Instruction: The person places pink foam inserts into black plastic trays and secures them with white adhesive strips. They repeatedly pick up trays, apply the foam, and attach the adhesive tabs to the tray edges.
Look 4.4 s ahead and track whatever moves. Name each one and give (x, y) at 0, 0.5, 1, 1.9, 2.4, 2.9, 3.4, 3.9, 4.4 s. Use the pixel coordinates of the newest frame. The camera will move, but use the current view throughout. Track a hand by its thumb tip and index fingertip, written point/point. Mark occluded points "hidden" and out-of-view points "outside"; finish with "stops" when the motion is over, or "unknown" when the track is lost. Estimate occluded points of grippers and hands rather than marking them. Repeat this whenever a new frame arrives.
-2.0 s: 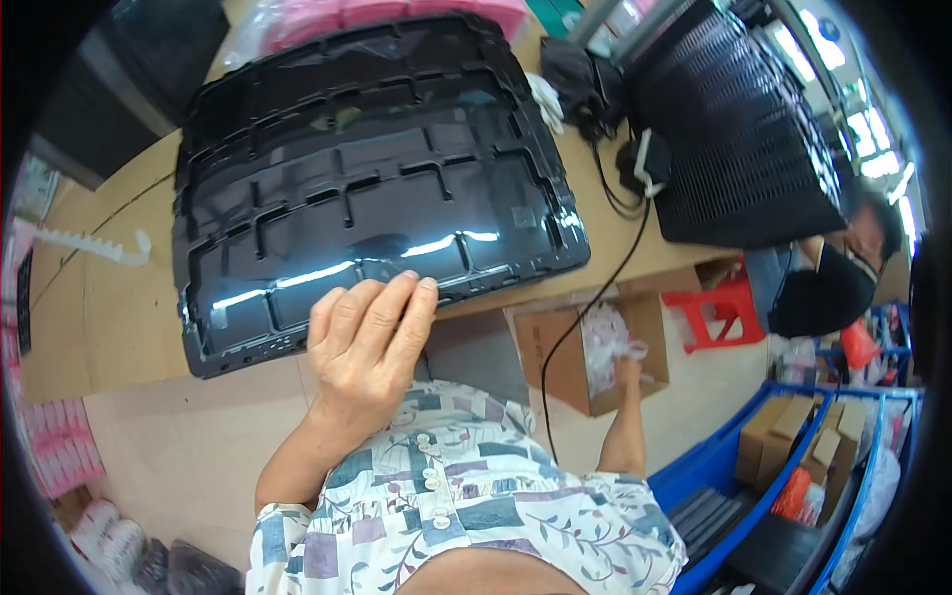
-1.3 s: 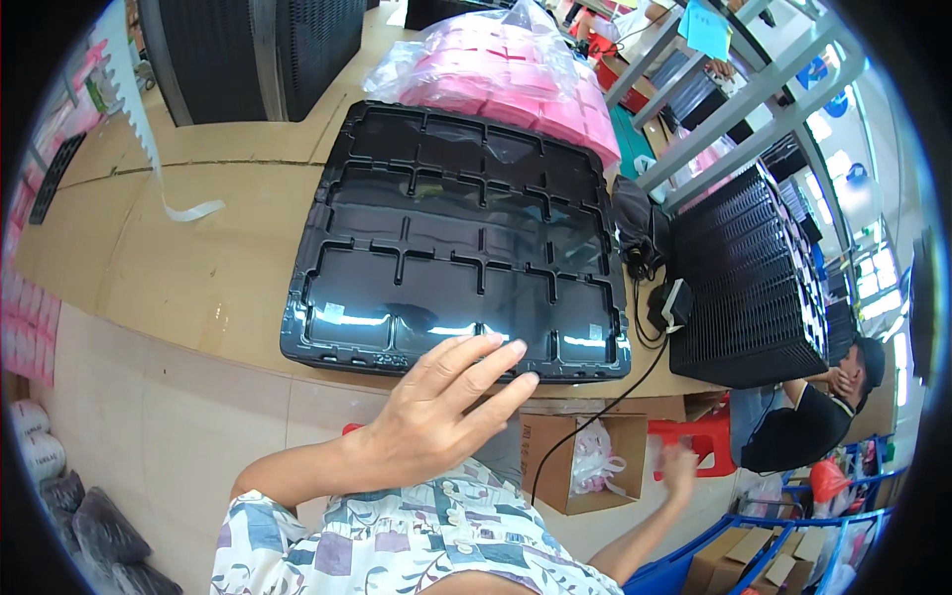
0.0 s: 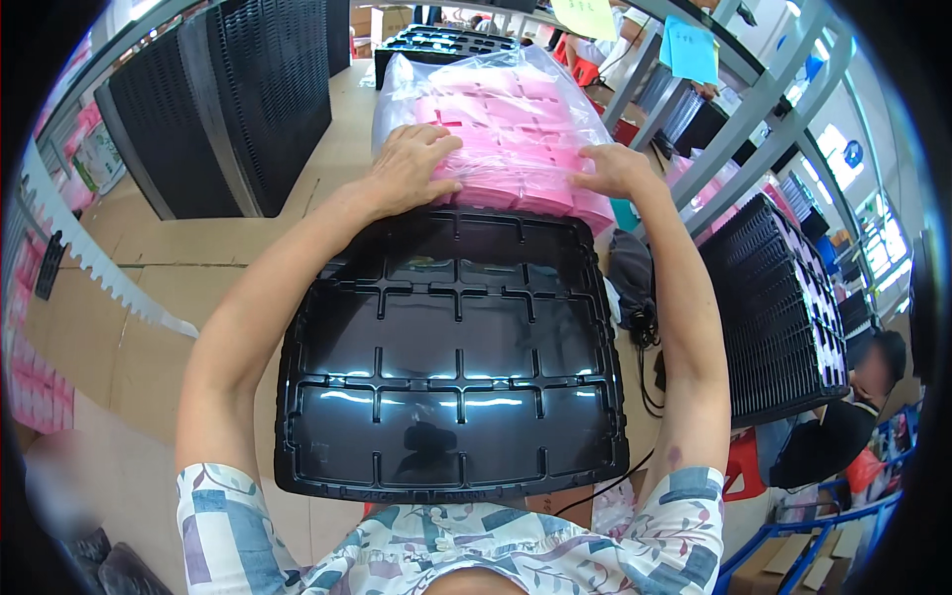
pink foam insert sheet: (506, 141) (498, 136) (502, 140) (516, 127) (505, 155) (485, 154) (462, 173) (445, 206) (440, 299)
left hand: (453, 179)/(458, 143) (435, 177)/(458, 171) (433, 195)/(471, 174) (533, 209)/(520, 185) (442, 115)/(443, 121) (390, 102)/(404, 100) (388, 211)/(410, 183) (336, 279)/(369, 232) (327, 360)/(324, 319)
right hand: (574, 178)/(584, 151) (534, 163)/(539, 158) (537, 156)/(546, 168) (583, 55)/(587, 76) (601, 126)/(598, 152) (620, 155)/(570, 189) (576, 157)/(512, 177) (593, 182)/(558, 172) (586, 344)/(586, 306)

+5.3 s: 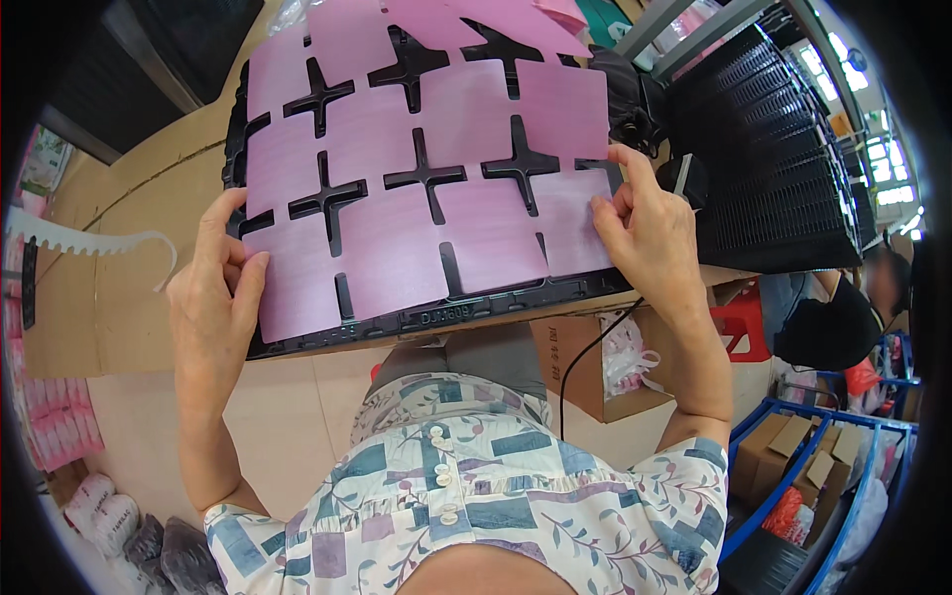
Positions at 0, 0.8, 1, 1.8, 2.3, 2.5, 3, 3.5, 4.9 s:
black plastic tray: (422, 171) (418, 176) (416, 176) (411, 160) (413, 165) (414, 165) (413, 176) (408, 182) (416, 145)
pink foam insert sheet: (419, 141) (374, 154) (379, 158) (429, 141) (431, 144) (435, 151) (417, 167) (386, 180) (416, 134)
left hand: (249, 258)/(234, 188) (264, 256)/(245, 196) (262, 252)/(245, 194) (241, 274)/(223, 219) (238, 280)/(210, 228) (236, 279)/(208, 225) (246, 284)/(220, 224) (269, 308)/(280, 278) (360, 132)/(377, 84)
right hand: (599, 204)/(613, 160) (604, 197)/(615, 139) (602, 200)/(612, 144) (596, 216)/(610, 160) (606, 224)/(609, 167) (604, 218)/(608, 165) (603, 221)/(604, 172) (620, 232)/(621, 219) (499, 152)/(509, 82)

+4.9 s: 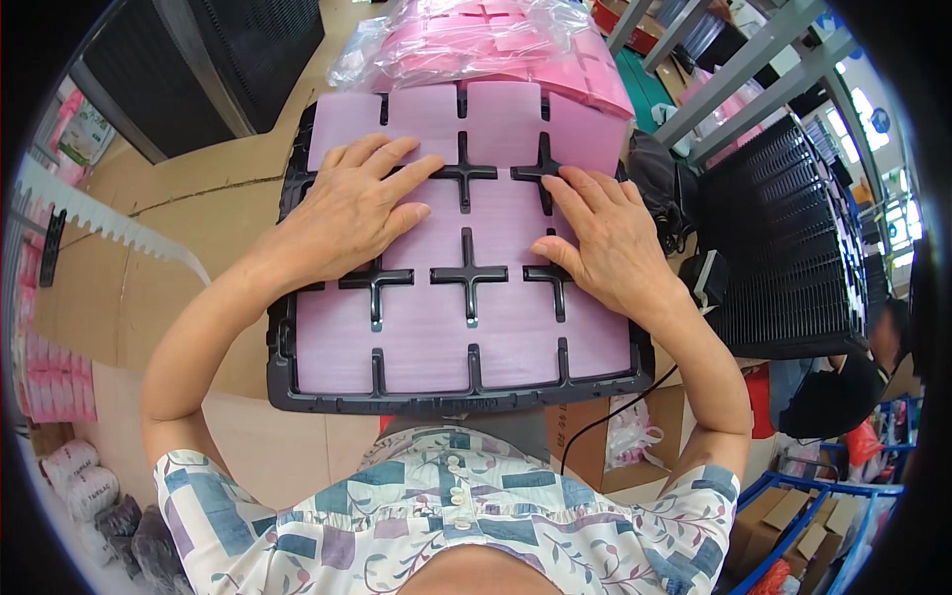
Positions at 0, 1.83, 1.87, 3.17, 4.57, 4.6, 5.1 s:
black plastic tray: (464, 231) (460, 236) (459, 234) (472, 242) (859, 266) (858, 260) (854, 278)
pink foam insert sheet: (466, 220) (449, 232) (449, 231) (470, 243) (862, 264) (861, 258) (859, 278)
left hand: (414, 210)/(434, 163) (329, 166)/(343, 141) (333, 169)/(346, 143) (279, 315)/(283, 255) (359, 317)/(360, 243) (302, 325)/(295, 258) (233, 274)/(242, 259)
right hand: (539, 248)/(557, 179) (637, 182)/(593, 152) (640, 186)/(596, 155) (620, 339)/(652, 293) (844, 304)/(852, 288) (843, 304)/(853, 286) (786, 361)/(799, 336)

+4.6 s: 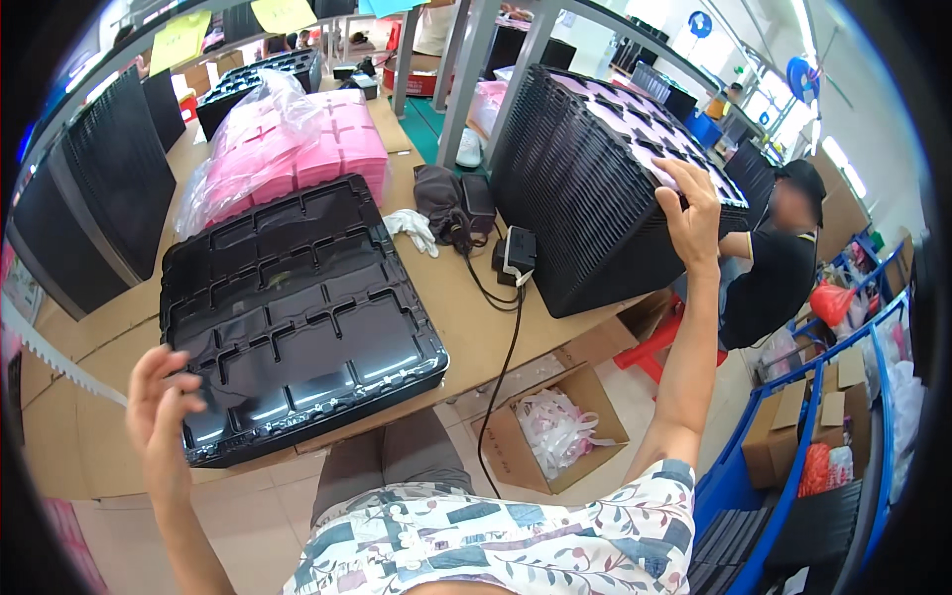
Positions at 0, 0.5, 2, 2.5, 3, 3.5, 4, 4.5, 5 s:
black plastic tray: (634, 131) (590, 140) hidden hidden hidden hidden hidden hidden hidden
pink foam insert sheet: (635, 126) (594, 135) hidden hidden hidden hidden hidden hidden hidden
long white notched adhesive strip: (57, 357) (57, 357) (121, 519) (164, 497) (162, 501) (152, 507) (126, 485) (122, 474) (116, 460)
small white adhesive tab: hidden hidden hidden hidden (276, 494) (243, 456) (209, 408) (219, 411) (219, 413)
left hand: (170, 388)/(161, 348) (151, 396)/(156, 384) (237, 534)/(230, 509) (253, 496)/(248, 484) (263, 495)/(257, 490) (257, 484)/(263, 494) (247, 482)/(236, 491) (247, 479)/(242, 491) (249, 481)/(244, 493)
right hand: (656, 182)/(661, 160) (576, 264)/(574, 233) (250, 527)/(252, 531) (281, 501)/(270, 481) (280, 498)/(276, 487) (280, 498)/(275, 497) (203, 396)/(212, 384) (216, 395)/(227, 388) (216, 393)/(217, 387)

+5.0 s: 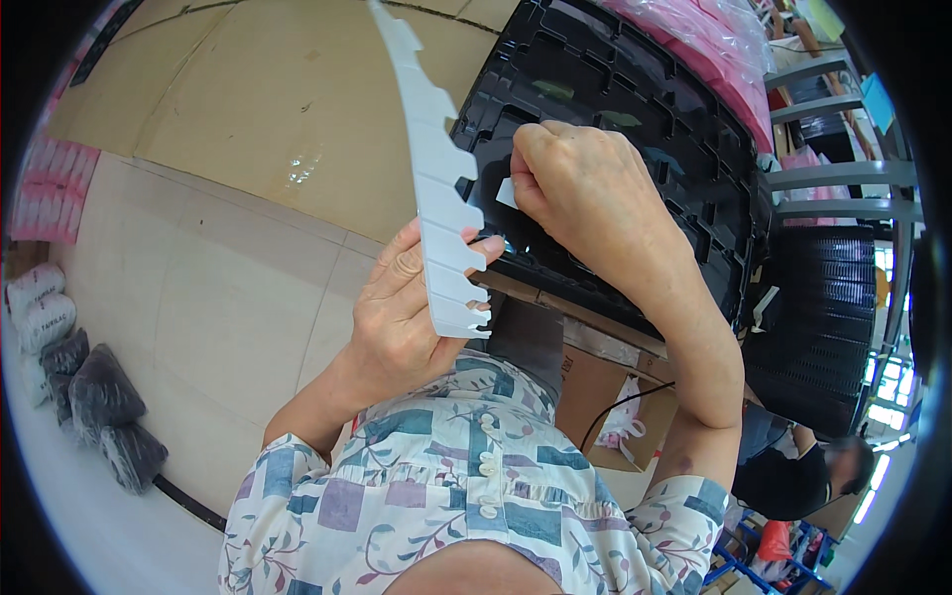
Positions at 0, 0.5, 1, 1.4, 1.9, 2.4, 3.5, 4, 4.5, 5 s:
long white notched adhesive strip: (439, 171) (460, 154) (365, 188) (366, 178) (391, 108) (390, 74) (390, 64) (389, 65) (385, 68) (368, 94)
small white adhesive tab: (507, 193) (536, 163) hidden hidden hidden hidden hidden hidden hidden hidden
small white adhesive tab: hidden hidden hidden (487, 267) (605, 52) (565, 18) hidden (563, 21) (565, 21) (562, 11)
left hand: (477, 299)/(461, 310) (475, 312)/(466, 313) (449, 267)/(462, 245) (465, 246)/(471, 248) (517, 278)/(519, 279) (514, 285)/(512, 284) (522, 290)/(524, 273) (520, 284)/(515, 283) (518, 289)/(523, 271) (516, 294)/(519, 277)
right hand: (532, 173)/(538, 168) (560, 154)/(561, 152) (531, 246)/(523, 229) (514, 258)/(527, 252) (626, 47)/(630, 53) (573, 12)/(581, 13) (562, 10)/(575, 6) (570, 11)/(579, 9) (571, 13)/(580, 14) (571, 5)/(578, 8)

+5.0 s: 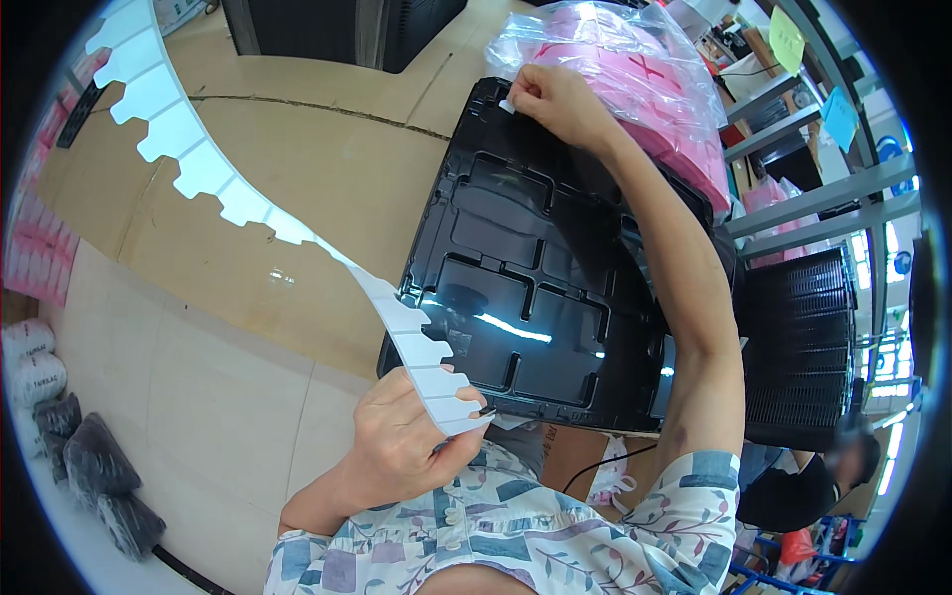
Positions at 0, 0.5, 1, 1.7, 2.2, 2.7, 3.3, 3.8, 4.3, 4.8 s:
long white notched adhesive strip: (320, 245) (344, 210) (442, 227) (449, 246) (494, 212) (474, 228) (454, 230) (450, 245) stops
small white adhesive tab: (507, 106) (553, 122) (610, 365) hidden hidden hidden hidden hidden hidden hidden
small white adhesive tab: hidden hidden hidden (569, 398) (699, 231) (678, 211) stops
left hand: (472, 423)/(472, 413) (465, 408)/(466, 391) (520, 368)/(525, 345) (541, 349)/(552, 344) (544, 384)/(549, 346) (528, 398)/(530, 372) (523, 404)/(522, 380) (522, 410)/(520, 391) stops
right hand: (516, 98)/(524, 99) (551, 113)/(542, 116) (587, 321)/(578, 353) (589, 411)/(593, 413) (706, 228)/(707, 230) (683, 208)/(688, 207) stops

